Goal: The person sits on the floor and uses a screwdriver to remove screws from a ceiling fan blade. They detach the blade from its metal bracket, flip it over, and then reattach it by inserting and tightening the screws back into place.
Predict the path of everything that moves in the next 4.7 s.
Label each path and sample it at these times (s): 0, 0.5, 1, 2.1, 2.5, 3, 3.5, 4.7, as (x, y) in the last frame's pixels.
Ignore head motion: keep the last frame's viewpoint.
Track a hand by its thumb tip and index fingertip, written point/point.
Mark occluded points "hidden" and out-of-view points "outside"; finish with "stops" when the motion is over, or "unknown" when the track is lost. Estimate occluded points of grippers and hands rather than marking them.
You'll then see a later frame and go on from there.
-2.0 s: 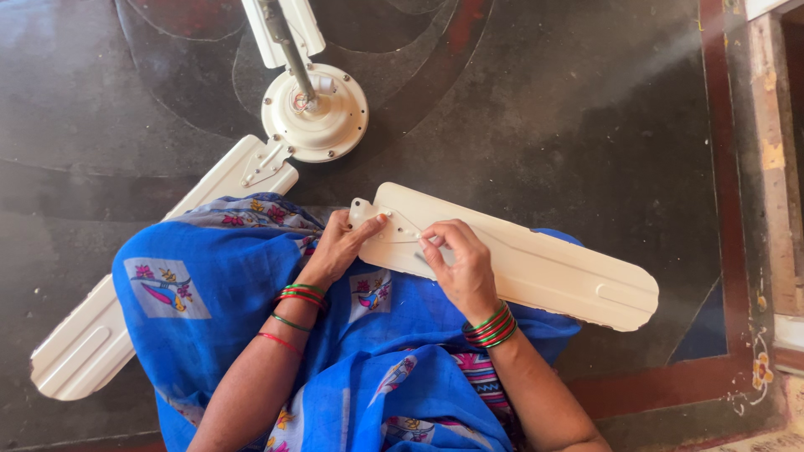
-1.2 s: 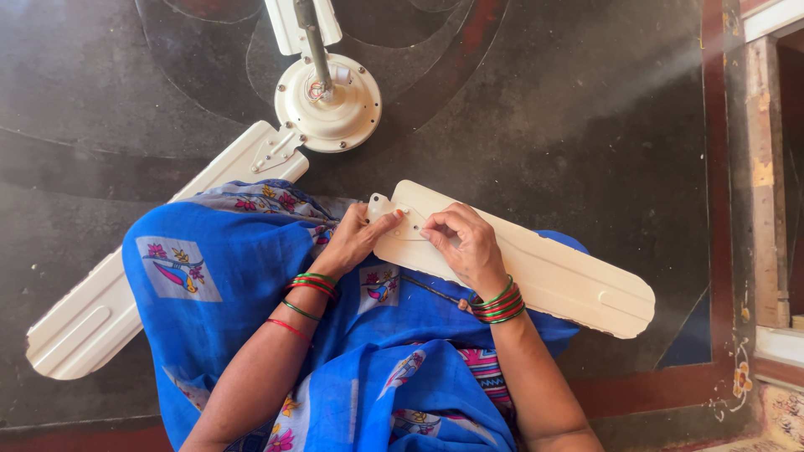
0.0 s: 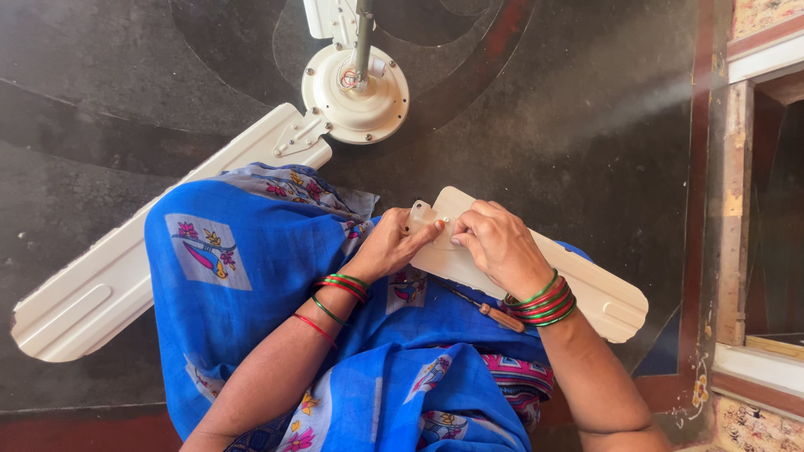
right hand: (456, 238)/(462, 235) (450, 233)/(464, 210) (451, 237)/(455, 232) (459, 239)/(456, 228) (462, 238)/(458, 228) (456, 237)/(459, 230) (493, 239)/(497, 235) (502, 213)/(509, 209)

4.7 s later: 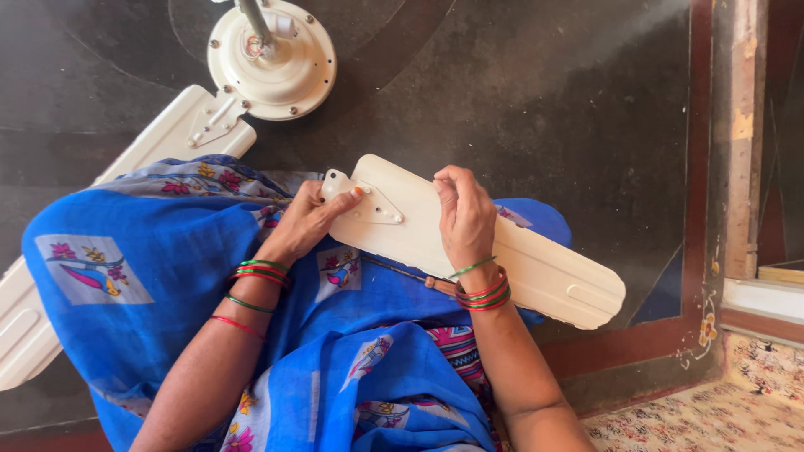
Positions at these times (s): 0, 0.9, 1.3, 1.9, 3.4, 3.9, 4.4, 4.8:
cream fan blade with bracket: (475, 244) (475, 244) (476, 244) (475, 246) (457, 257) stops
right hand: (436, 177)/(443, 172) (444, 181)/(449, 176) (444, 181)/(449, 176) (446, 181)/(451, 177) (412, 218)/(385, 209) stops

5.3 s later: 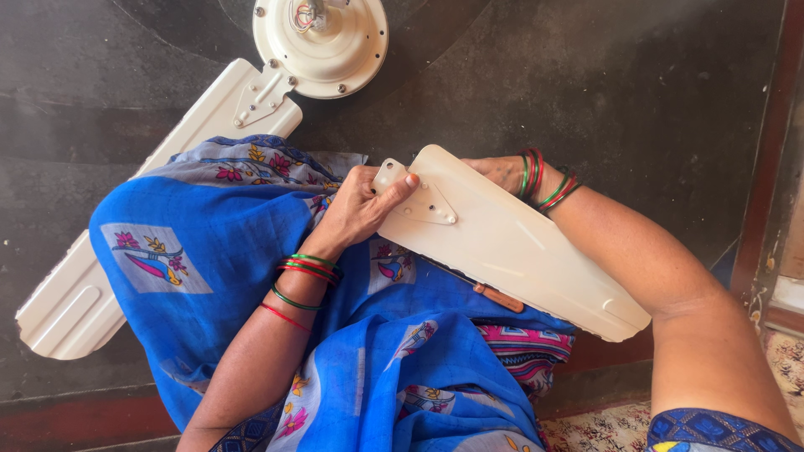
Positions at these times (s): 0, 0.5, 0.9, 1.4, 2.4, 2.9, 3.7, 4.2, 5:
left hand: (415, 179)/(413, 199) (425, 191)/(409, 202) (422, 187)/(413, 200) (421, 185)/(412, 202) (427, 191)/(412, 204) (427, 191)/(413, 208) (428, 193)/(416, 208) stops

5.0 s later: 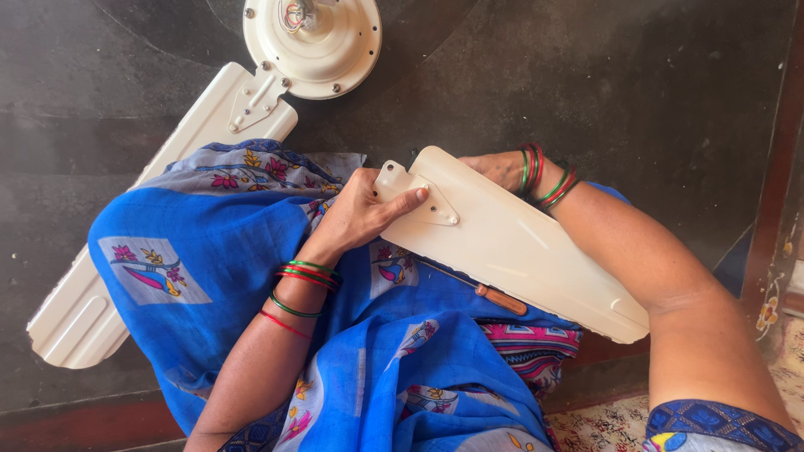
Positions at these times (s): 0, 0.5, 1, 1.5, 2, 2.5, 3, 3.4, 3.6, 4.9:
cream fan blade with bracket: (510, 245) (510, 245) (510, 244) (508, 232) (519, 217) (515, 223) (515, 225) (520, 224) (523, 226) (532, 211)
left hand: (426, 193)/(414, 206) (424, 193)/(415, 204) (424, 193)/(411, 206) (415, 180)/(408, 190) (404, 175)/(399, 180) (399, 171)/(397, 177) (401, 169)/(395, 179) (406, 168)/(401, 174) (407, 169)/(404, 171) (366, 134)/(398, 148)
right hand: (463, 196)/(438, 181) (462, 197)/(437, 181) (458, 198)/(438, 193) (503, 110)/(482, 99) (560, 180)/(538, 173) (485, 200)/(475, 194) (469, 204)/(463, 193) (508, 171)/(507, 168) (499, 157)/(500, 154) (491, 154)/(492, 149)

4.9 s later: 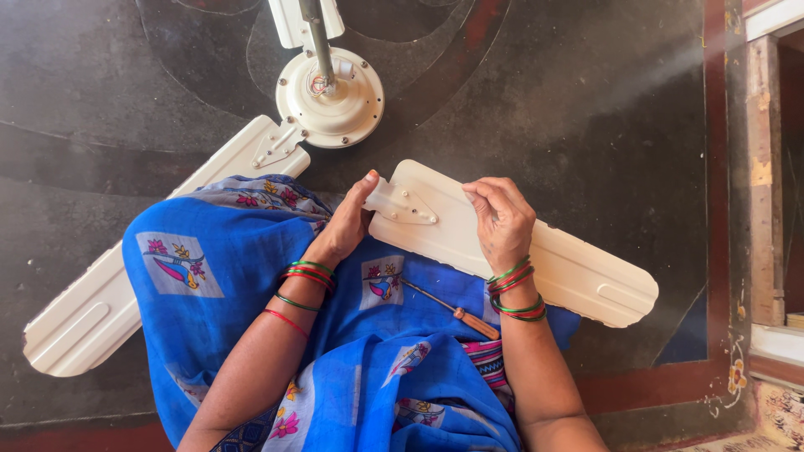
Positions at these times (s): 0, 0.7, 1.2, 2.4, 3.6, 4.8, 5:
left hand: (370, 175)/(394, 191) (402, 202)/(408, 212) (428, 179)/(428, 192) (409, 116)/(408, 105) (436, 186)/(445, 196) (407, 172)/(412, 168) (401, 169)/(404, 162)
right hand: (468, 190)/(469, 185) (436, 209)/(433, 201) (463, 212)/(457, 207) (469, 198)/(462, 193) (465, 190)/(461, 188) (491, 186)/(489, 184) (496, 184)/(494, 181)

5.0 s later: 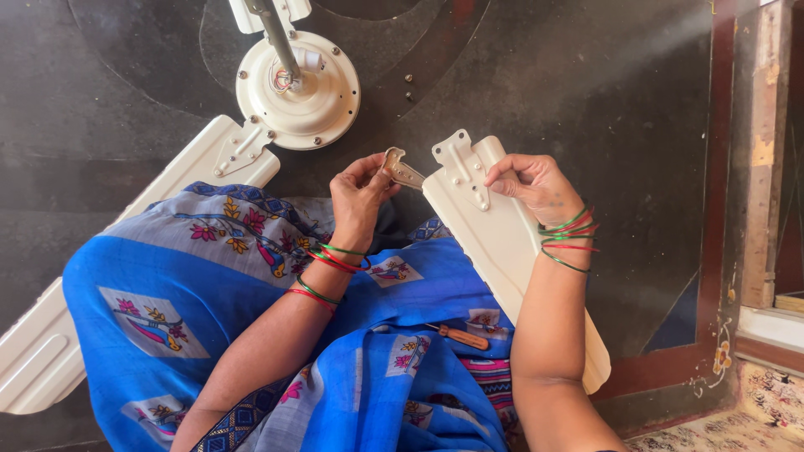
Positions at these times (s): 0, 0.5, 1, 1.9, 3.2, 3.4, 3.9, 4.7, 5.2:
cream fan blade with bracket: (514, 251) (509, 260) (507, 264) (519, 289) (487, 305) (484, 302) (486, 303) (473, 300) (471, 301)
small gold metal trim plate: (402, 169) (410, 179) hidden hidden (468, 229) (503, 217) (452, 225) (474, 227) (485, 210)
left hand: (387, 168)/(390, 159) (409, 178)/(410, 170) (407, 180)/(429, 185) (432, 203)/(439, 198) (424, 179)/(458, 167) (421, 174)/(458, 164) (417, 170)/(459, 165) (402, 159)/(452, 159) (402, 158)/(452, 159)
right hand: (492, 186)/(490, 183) (473, 195)/(470, 192) (459, 195)/(456, 193) (560, 214)/(537, 211) (474, 252)/(488, 240) (500, 249)/(510, 237) (458, 255)/(474, 241) (475, 243)/(470, 231) (495, 237)/(482, 231)

